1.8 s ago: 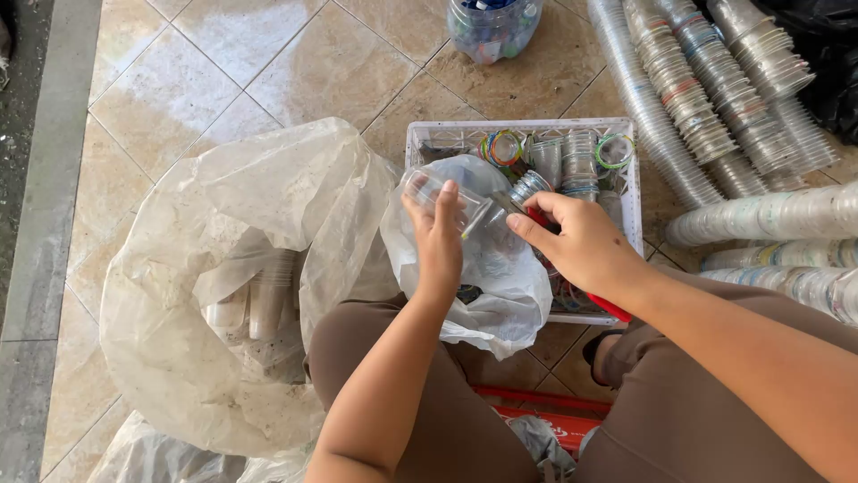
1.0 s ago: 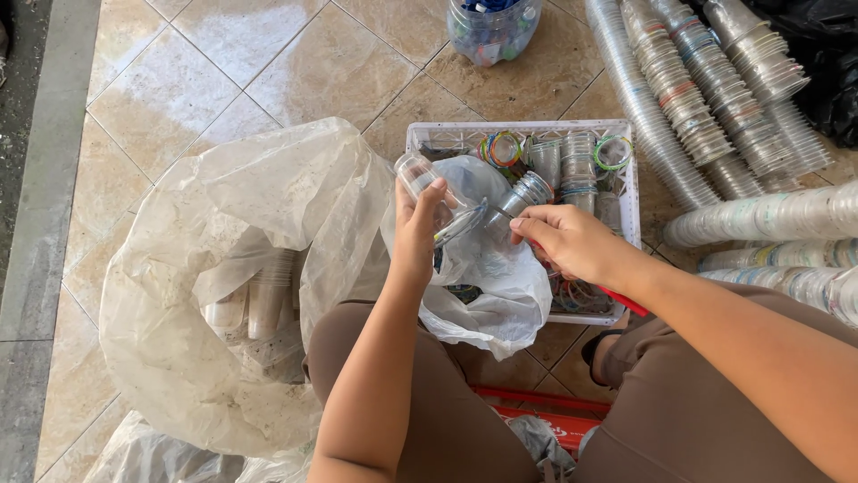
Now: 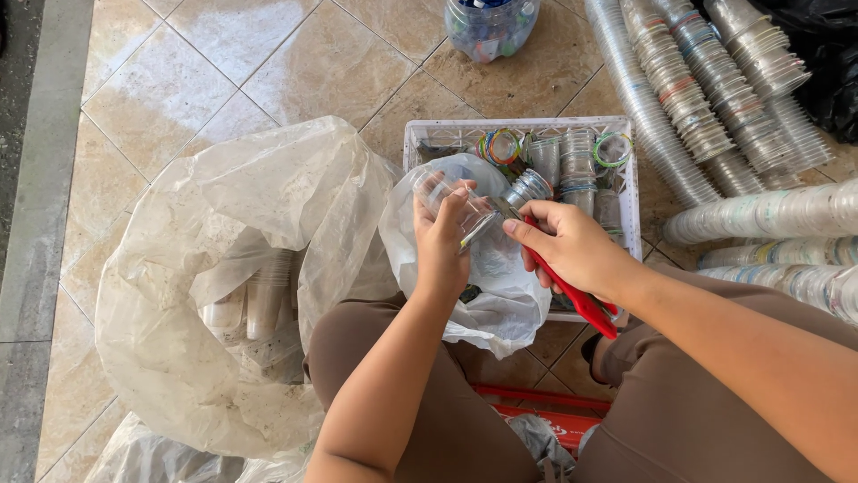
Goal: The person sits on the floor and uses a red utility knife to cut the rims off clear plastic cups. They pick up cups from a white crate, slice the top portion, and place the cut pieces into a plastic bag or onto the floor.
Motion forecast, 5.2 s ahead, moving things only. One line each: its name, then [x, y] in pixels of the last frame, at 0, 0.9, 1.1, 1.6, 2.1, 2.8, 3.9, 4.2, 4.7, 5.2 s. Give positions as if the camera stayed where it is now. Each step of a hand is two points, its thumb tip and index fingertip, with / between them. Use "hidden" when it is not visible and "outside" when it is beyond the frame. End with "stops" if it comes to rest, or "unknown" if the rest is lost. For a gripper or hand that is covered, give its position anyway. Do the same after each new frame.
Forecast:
red utility knife: [555, 271] [569, 277] [581, 285] [601, 298] [587, 285] [547, 292] [570, 278] [574, 262] [567, 261] [580, 281]
clear plastic cup: [454, 207] [441, 198] [431, 189] [461, 216] [475, 272] [424, 276] [437, 237] [448, 229] stops
left hand: [463, 190]/[440, 178] [449, 175]/[420, 167] [451, 171]/[421, 158] [506, 224]/[451, 168] [517, 291]/[490, 216] [451, 276]/[408, 231] [451, 218]/[397, 185] [459, 217]/[414, 186] stops
right hand: [512, 226]/[510, 236] [527, 226]/[525, 244] [532, 224]/[528, 245] [545, 247]/[539, 269] [544, 291]/[520, 251] [508, 299]/[501, 297] [541, 247]/[534, 267] [542, 250]/[535, 250] [533, 257]/[529, 256] [542, 238]/[535, 251]

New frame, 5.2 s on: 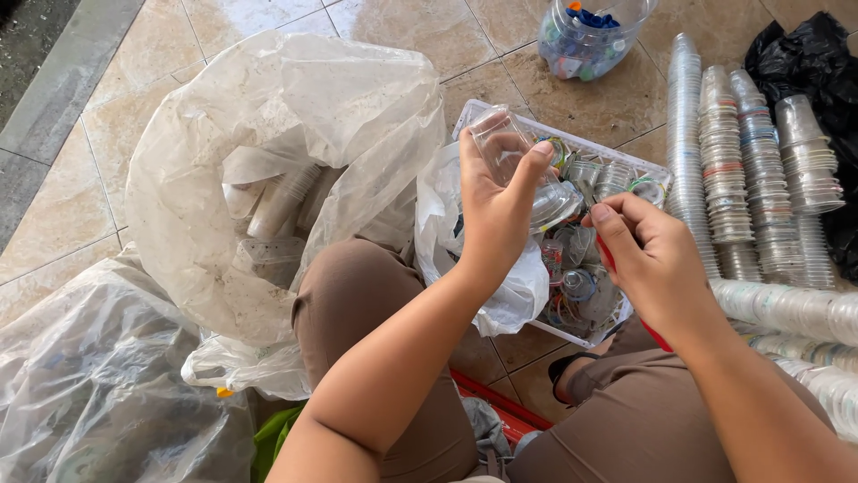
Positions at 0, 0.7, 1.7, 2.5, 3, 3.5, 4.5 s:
red utility knife: [617, 266] [617, 238] [603, 232] [599, 233] [624, 229] [642, 238] [629, 245]
clear plastic cup: [523, 168] [524, 172] [506, 173] [506, 180] [507, 181] [544, 196] [540, 188]
left hand: [541, 153]/[510, 116] [537, 153]/[508, 126] [521, 146]/[486, 122] [516, 143]/[480, 142] [484, 162]/[475, 144] [521, 167]/[545, 172] [529, 167]/[522, 148]
right hand: [600, 214]/[585, 228] [594, 217]/[587, 228] [576, 228]/[578, 233] [567, 222]/[574, 234] [602, 219]/[591, 225] [591, 226]/[590, 215] [577, 227]/[581, 228]

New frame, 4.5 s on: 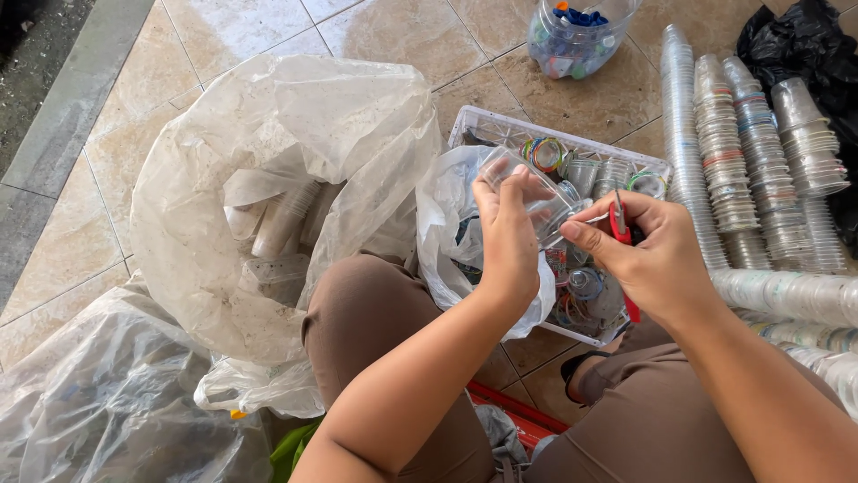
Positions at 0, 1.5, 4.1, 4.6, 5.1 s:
red utility knife: [622, 248] [701, 390] outside outside [639, 253]
clear plastic cup: [531, 196] [630, 263] hidden hidden hidden
left hand: [518, 176]/[510, 157] [624, 291]/[641, 209] unknown
right hand: [570, 233]/[574, 234] [664, 344]/[709, 306] outside [811, 348]/[849, 319] [616, 249]/[618, 236]

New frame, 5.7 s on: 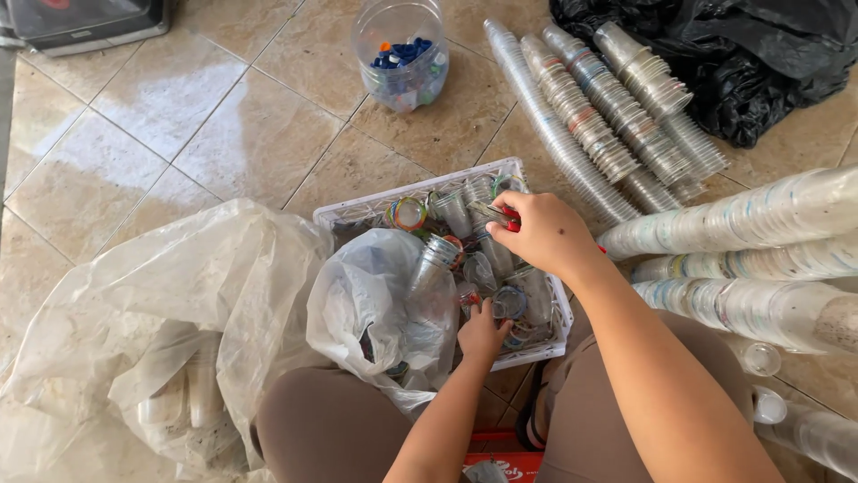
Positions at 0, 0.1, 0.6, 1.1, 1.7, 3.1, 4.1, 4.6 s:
red utility knife: [523, 224] [528, 224] [498, 263] [502, 315] [490, 310] [509, 309] [521, 281] [521, 302]
clear plastic cup with blue rim: [508, 305] [511, 304] [467, 300] [449, 329] [434, 304] [460, 305] [481, 257] [472, 274]
left hand: [508, 322]/[486, 302] [504, 318]/[491, 302] [430, 311]/[456, 319] [407, 322]/[415, 304] [414, 326]/[416, 319] [464, 329]/[458, 334] [380, 321]/[382, 322] [380, 346]/[382, 349]
right hand: [496, 228]/[500, 217] [502, 229]/[504, 219] [458, 275]/[461, 272] [472, 326]/[473, 311] [462, 304]/[460, 298] [490, 307]/[491, 304] [501, 268]/[509, 263] [498, 290]/[504, 285]

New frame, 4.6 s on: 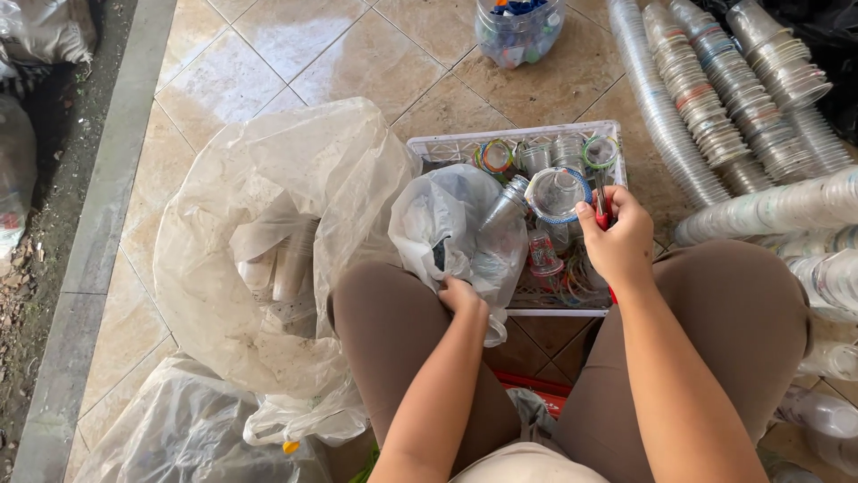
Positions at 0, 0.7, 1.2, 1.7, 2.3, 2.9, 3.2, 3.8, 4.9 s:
red utility knife: [603, 225] [606, 221] [603, 220] [600, 220] [606, 222] [559, 245] [560, 239] [554, 241] [555, 285]
clear plastic cup with blue rim: [558, 196] [560, 196] [558, 195] [554, 194] [560, 190] [505, 247] [516, 244] [510, 241] [505, 252]
small white plastic bag: [456, 236] [461, 241] [464, 237] [466, 243] [483, 235] [470, 219] stops
left hand: [446, 271]/[445, 278] [478, 248]/[476, 238] [480, 259]/[472, 257] [509, 207]/[496, 210] [523, 169]/[532, 173] [477, 241]/[479, 227] [486, 245]/[492, 241] [482, 243]/[473, 231] [493, 244]/[477, 248]
right hand: [583, 211]/[589, 208] [586, 207]/[592, 207] [582, 208]/[589, 205] [579, 208]/[587, 205] [584, 203]/[592, 200] [530, 250]/[534, 242] [541, 245]/[545, 241] [538, 248]/[547, 254] [523, 260]/[524, 262]

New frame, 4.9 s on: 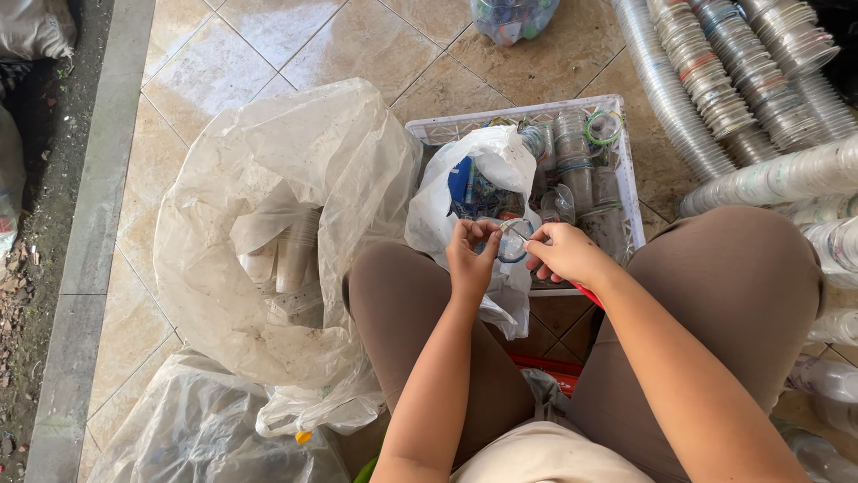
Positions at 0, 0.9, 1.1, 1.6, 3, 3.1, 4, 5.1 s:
red utility knife: [563, 271] [573, 281] [598, 240] [555, 235] [548, 227] [545, 231] [549, 240] [551, 261]
clear plastic cup with blue rim: [511, 240] [520, 250] [528, 263] [525, 258] [515, 235] [511, 231] [481, 218] [500, 238]
left hand: [498, 232]/[483, 237] [502, 238]/[490, 246] [516, 246]/[499, 249] [507, 237]/[476, 240] [485, 221]/[529, 231] [491, 221]/[521, 224] [496, 224]/[483, 211] [515, 235]/[496, 238]
right hand: [529, 247]/[530, 249] [535, 241]/[532, 252] [578, 190]/[566, 197] [529, 238]/[532, 235] [529, 223]/[527, 224] [523, 229]/[522, 229] [529, 231]/[529, 217] [544, 257]/[545, 242]

